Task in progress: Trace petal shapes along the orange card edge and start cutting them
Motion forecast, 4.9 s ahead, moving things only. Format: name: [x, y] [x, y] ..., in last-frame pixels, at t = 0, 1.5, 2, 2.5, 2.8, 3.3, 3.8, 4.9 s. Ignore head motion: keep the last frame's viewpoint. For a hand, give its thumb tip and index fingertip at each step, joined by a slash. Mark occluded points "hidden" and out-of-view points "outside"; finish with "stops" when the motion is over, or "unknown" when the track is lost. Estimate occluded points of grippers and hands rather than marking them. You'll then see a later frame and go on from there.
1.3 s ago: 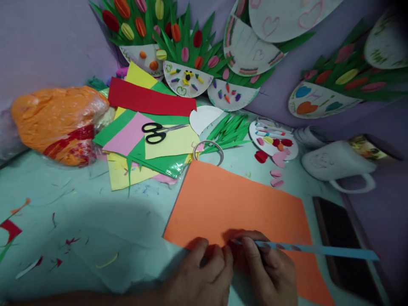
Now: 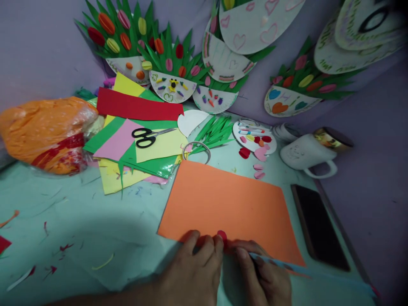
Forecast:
blue patterned pencil: [305, 271] [253, 291] [281, 294] [263, 285] [263, 283] [270, 288] [280, 295] [303, 304]
left hand: [221, 272]/[222, 256] [222, 234]/[222, 225] [222, 228]/[223, 226] [225, 230]/[226, 226] [223, 230]/[226, 226] [221, 229]/[224, 226] [220, 230]/[223, 225] [222, 234]/[223, 223]
right hand: [240, 250]/[228, 252] [232, 259]/[226, 251] [231, 250]/[226, 247] [225, 246]/[224, 246] [226, 246]/[222, 247] [226, 251]/[221, 251] [229, 259]/[226, 260] [253, 261]/[248, 255]

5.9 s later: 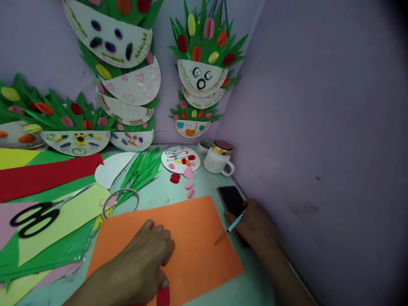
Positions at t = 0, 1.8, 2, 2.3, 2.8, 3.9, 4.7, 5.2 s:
blue patterned pencil: [237, 221] [176, 267] stops
right hand: [230, 211]/[243, 206] [244, 214]/[241, 199] [259, 192]/[254, 176] [276, 241]/[265, 221] [258, 248]/[247, 227] [264, 238]/[271, 215] [252, 232]/[265, 215] [267, 240]/[261, 217]

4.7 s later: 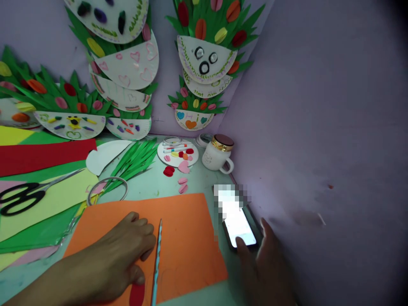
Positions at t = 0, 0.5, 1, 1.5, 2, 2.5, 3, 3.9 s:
left hand: [126, 272]/[136, 263] [125, 271]/[136, 262] [126, 273]/[135, 263] [128, 272]/[135, 263] [130, 270]/[136, 261] [134, 274]/[137, 264] stops
right hand: [242, 236]/[261, 220] [257, 248]/[254, 222] [261, 209]/[256, 188] [240, 201]/[239, 186] [265, 244]/[260, 225] [247, 238]/[241, 222] [264, 248]/[255, 233] [252, 239]/[244, 224]

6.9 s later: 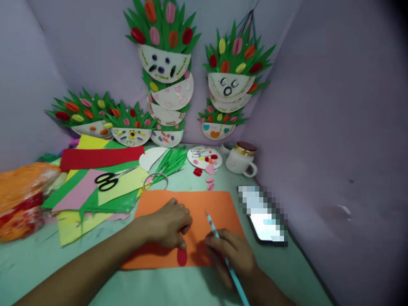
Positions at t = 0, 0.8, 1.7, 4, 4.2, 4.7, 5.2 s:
blue patterned pencil: [226, 258] [220, 268] [218, 251] hidden hidden [257, 280] [257, 280]
red petal template: [182, 256] [168, 250] [177, 235] stops
orange card sheet: [188, 225] [191, 222] [196, 209] [186, 212] stops
left hand: [185, 249]/[182, 234] [172, 244]/[166, 231] [179, 225]/[175, 220] [175, 219]/[176, 218] stops
right hand: [214, 243]/[205, 242] [201, 248]/[196, 244] [204, 231]/[198, 227] [228, 259]/[220, 254] [239, 264]/[227, 252] [285, 238]/[279, 213] [290, 232]/[288, 212]

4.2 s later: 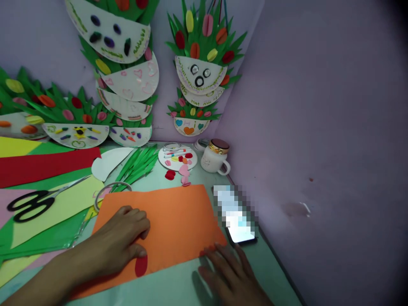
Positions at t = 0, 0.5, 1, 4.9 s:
right hand: [213, 283]/[200, 273] [255, 238]/[249, 214] [259, 233]/[257, 213] [252, 206]/[246, 195]

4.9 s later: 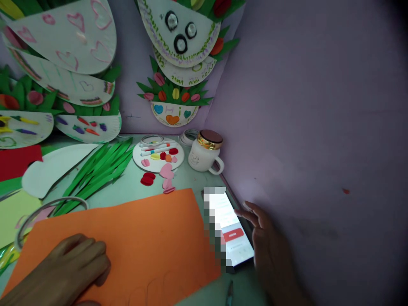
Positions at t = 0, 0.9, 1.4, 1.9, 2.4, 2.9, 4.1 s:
blue patterned pencil: [229, 295] [229, 295] [229, 295] [225, 304] outside outside outside
right hand: [255, 222]/[244, 202] [259, 241]/[252, 216] [249, 236]/[243, 214] outside outside outside outside

